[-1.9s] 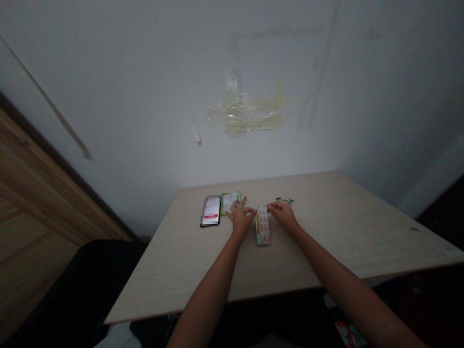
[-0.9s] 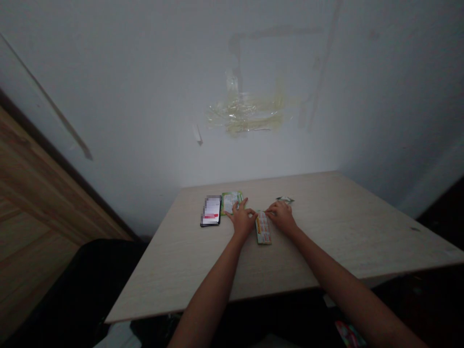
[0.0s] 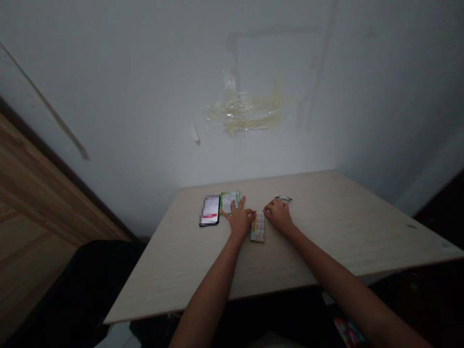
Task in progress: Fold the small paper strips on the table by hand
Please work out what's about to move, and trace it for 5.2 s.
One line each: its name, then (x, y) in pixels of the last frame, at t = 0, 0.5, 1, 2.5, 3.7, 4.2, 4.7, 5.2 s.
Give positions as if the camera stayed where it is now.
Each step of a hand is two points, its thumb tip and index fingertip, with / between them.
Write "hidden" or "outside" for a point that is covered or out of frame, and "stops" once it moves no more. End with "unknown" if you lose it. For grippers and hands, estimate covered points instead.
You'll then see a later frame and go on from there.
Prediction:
right hand: (265, 210)/(265, 211) (265, 211)/(265, 212) (265, 215)/(265, 212) (266, 214)/(265, 210) (266, 220)/(264, 213) (264, 215)/(263, 211) (265, 219)/(263, 210) (265, 220)/(261, 213)

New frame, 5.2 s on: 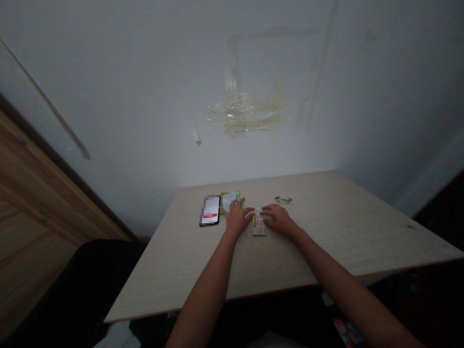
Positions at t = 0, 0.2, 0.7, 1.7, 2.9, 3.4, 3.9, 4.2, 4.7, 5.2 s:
left hand: (254, 214)/(254, 210) (253, 216)/(254, 212) (252, 221)/(255, 217) (258, 220)/(257, 215) (261, 225)/(257, 215) stops
right hand: (265, 220)/(260, 213) (266, 221)/(261, 215) (266, 223)/(261, 217) (266, 218)/(262, 216) (266, 222)/(262, 216) (267, 228)/(261, 216) (268, 234)/(261, 217) (268, 235)/(261, 216) (269, 232)/(262, 216) (267, 220)/(264, 218)

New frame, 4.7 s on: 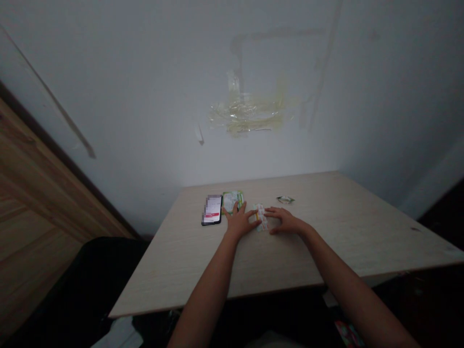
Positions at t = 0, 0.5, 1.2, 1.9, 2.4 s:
right hand: (271, 232)/(264, 215) (269, 220)/(266, 218) (271, 228)/(265, 218) (270, 229)/(265, 218) (270, 224)/(270, 224)

